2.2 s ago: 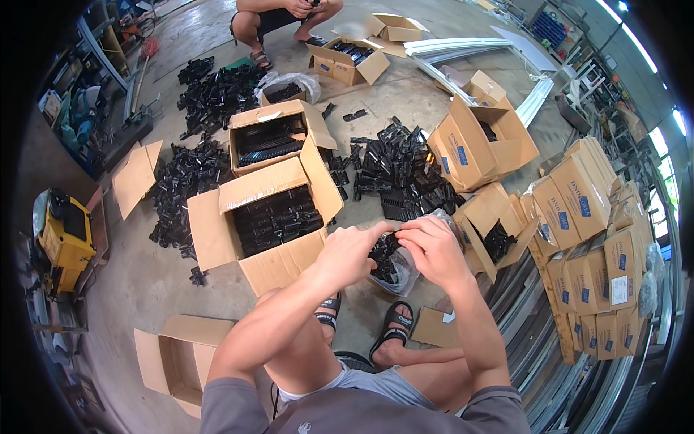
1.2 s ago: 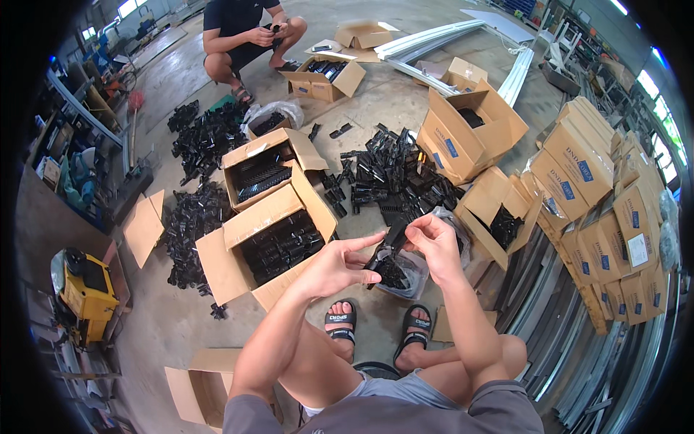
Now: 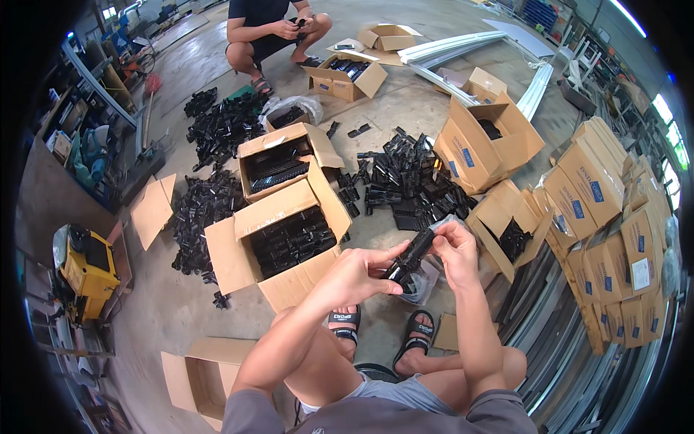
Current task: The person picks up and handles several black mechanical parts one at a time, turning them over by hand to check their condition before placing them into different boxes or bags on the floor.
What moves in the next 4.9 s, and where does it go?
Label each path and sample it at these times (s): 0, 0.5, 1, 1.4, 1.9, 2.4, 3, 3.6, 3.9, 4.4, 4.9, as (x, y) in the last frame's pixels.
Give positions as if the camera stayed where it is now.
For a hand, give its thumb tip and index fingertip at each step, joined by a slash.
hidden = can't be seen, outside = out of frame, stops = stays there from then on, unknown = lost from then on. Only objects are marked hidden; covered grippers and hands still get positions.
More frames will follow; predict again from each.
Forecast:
black metal pipe clamp joint: (408, 259) (407, 259) (409, 255) (408, 251) (395, 252) (402, 239) (401, 237) stops
left hand: (396, 291)/(405, 243) (398, 290)/(405, 239) (402, 284)/(407, 235) (401, 276)/(403, 236) (389, 277)/(395, 235) (400, 257)/(401, 219) (399, 255)/(400, 216) (393, 256)/(392, 213) (399, 263)/(400, 217) (395, 261)/(395, 216) (395, 260)/(393, 217)
right hand: (434, 236)/(436, 234) (429, 230)/(431, 232) (428, 227)/(430, 229) (419, 221)/(423, 225) (412, 226)/(415, 230) (404, 258)/(407, 260) (397, 284)/(398, 282) (422, 231)/(422, 222) (423, 232)/(424, 223) (418, 229)/(419, 221) (415, 230)/(418, 224)

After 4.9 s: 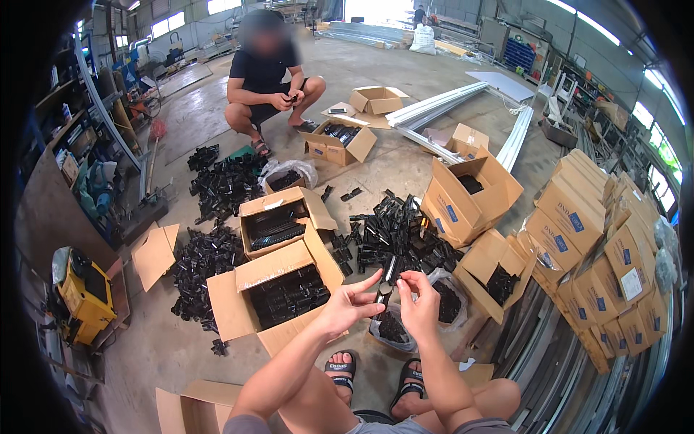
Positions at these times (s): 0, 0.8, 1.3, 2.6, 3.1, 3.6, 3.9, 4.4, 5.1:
black metal pipe clamp joint: (387, 284) (392, 284) (388, 284) (396, 292) (398, 298) (398, 293) (390, 278) (378, 282) (384, 289)
left hand: (383, 308)/(381, 271) (386, 308)/(386, 271) (384, 308)/(383, 274) (385, 315)/(398, 280) (390, 316)/(386, 285) (386, 305)/(381, 291) (368, 292)/(363, 280) (357, 291)/(353, 281) (369, 294)/(365, 286)
right hand: (400, 281)/(403, 276) (406, 280)/(406, 279) (405, 276)/(403, 283) (405, 274)/(408, 257) (434, 269)/(420, 281) (437, 269)/(422, 277) (459, 259)/(445, 255) (438, 303)/(442, 299) (433, 298)/(436, 295)

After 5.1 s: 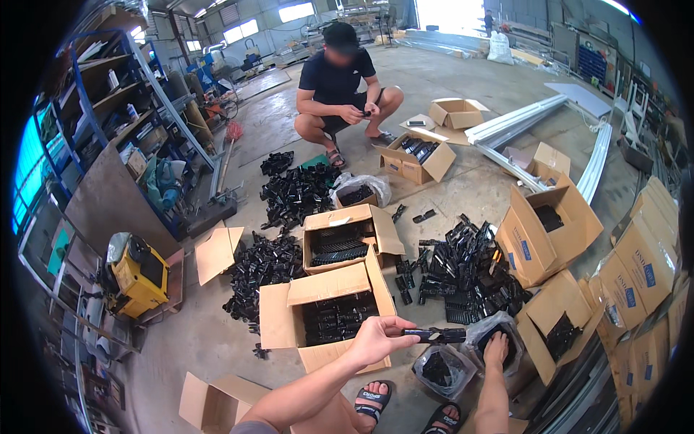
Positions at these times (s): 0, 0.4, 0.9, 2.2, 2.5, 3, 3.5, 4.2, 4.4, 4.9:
black metal pipe clamp joint: (434, 335) (437, 332) (441, 326) (416, 343) (417, 341) (432, 335) (425, 341) (430, 330) stops
left hand: (415, 339)/(414, 329) (417, 336)/(413, 325) (417, 343)/(414, 324) (413, 352)/(411, 330) (414, 351)/(412, 329) (415, 347)/(412, 326) (407, 356)/(408, 328) (403, 343)/(411, 325) stops
right hand: (490, 340)/(494, 337) (497, 331)/(501, 330) (507, 309)/(503, 298) (425, 342)/(427, 339) (429, 341)/(430, 340) (464, 318)/(473, 295) (468, 314)/(453, 319) (457, 317)/(455, 304) stops

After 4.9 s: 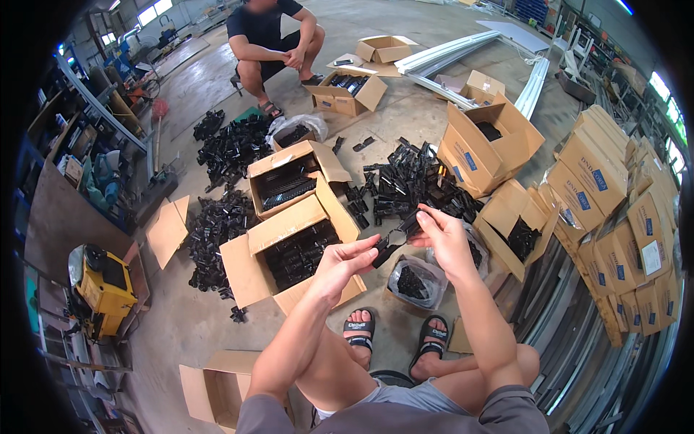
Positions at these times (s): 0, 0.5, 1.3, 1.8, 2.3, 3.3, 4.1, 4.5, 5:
black metal pipe clamp joint: (397, 238) (398, 239) (396, 240) (399, 239) (398, 244) (400, 248) (382, 224) (366, 216) (381, 217)
left hand: (375, 252)/(379, 238) (375, 250)/(379, 238) (372, 248)/(378, 241) (378, 249)/(382, 242) (386, 261)/(385, 251) (385, 258)/(387, 252) (370, 243)/(370, 232) (357, 235)/(359, 225) (372, 236)/(372, 224)
right hand: (420, 214)/(416, 207) (421, 213)/(418, 206) (418, 215)/(413, 211) (421, 216)/(415, 214) (415, 219)/(409, 217) (416, 226)/(412, 226) (420, 230)/(417, 236) (410, 295)/(414, 290) (415, 293)/(418, 289)

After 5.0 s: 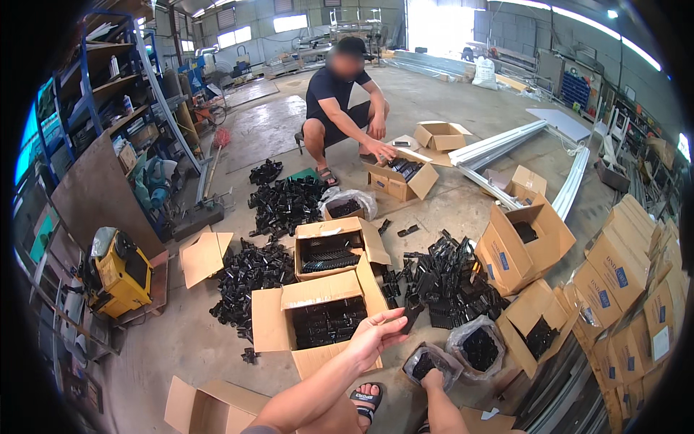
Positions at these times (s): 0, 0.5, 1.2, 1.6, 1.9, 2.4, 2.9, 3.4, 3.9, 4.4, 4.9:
black metal pipe clamp joint: (413, 307) (413, 307) (412, 304) (409, 299) (410, 301) (410, 303) (413, 303) (417, 306) (420, 308) (420, 312) (385, 294)
left hand: (402, 322)/(404, 312) (402, 319)/(404, 310) (398, 323)/(400, 315) (397, 322)/(399, 311) (398, 326)/(399, 311) (400, 327)/(398, 311) (402, 327)/(400, 310) (404, 328)/(403, 311) (407, 330)/(406, 314) (407, 336)/(406, 320) (373, 321)/(368, 302)
right hand: (426, 379)/(429, 375) (424, 382)/(431, 376) (438, 336)/(435, 332) (429, 330)/(429, 320) (421, 325)/(423, 315) (417, 324)/(421, 315) (419, 323)/(422, 317) (425, 318)/(422, 324) (424, 324)/(427, 325) (421, 328)/(424, 332) (457, 329)/(444, 346)

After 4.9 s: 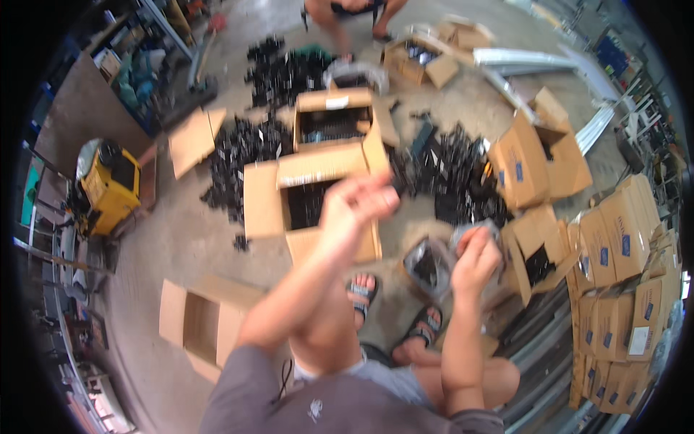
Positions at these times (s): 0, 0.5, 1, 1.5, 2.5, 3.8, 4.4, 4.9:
black metal pipe clamp joint: (408, 168) (320, 209) (319, 219) hidden hidden hidden hidden hidden
black metal clamp piece: hidden hidden hidden hidden (441, 207) (492, 255) (534, 264) (498, 259)
left hand: (391, 200)/(385, 176) (306, 219)/(305, 211) (297, 220)/(303, 216) (392, 245)/(389, 240) (430, 310)/(435, 291) (501, 246)/(503, 245) (525, 290)/(529, 263) (493, 281)/(493, 248)
right hand: (482, 228)/(463, 245) (463, 268)/(452, 277) (459, 266)/(450, 274) (479, 237)/(471, 242) (434, 210)/(434, 211) (480, 261)/(497, 250) (548, 256)/(543, 265) (520, 253)/(513, 251)

